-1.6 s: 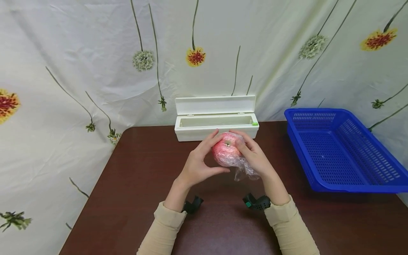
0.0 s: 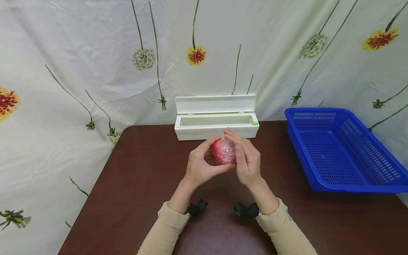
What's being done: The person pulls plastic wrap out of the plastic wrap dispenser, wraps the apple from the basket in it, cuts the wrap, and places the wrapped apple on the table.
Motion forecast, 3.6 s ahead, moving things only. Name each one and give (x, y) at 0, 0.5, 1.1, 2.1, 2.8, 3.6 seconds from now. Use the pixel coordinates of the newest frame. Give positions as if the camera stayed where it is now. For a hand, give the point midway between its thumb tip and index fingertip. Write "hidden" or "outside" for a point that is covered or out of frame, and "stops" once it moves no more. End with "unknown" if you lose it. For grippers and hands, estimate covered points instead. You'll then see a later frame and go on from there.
red apple in clear plastic wrap: (224, 152) (232, 154) (236, 156) (234, 150) (225, 144) (228, 147)
left hand: (219, 153) (221, 157) (225, 159) (223, 156) (214, 149) (214, 150)
right hand: (222, 141) (233, 137) (235, 131) (235, 129) (233, 135) (227, 146)

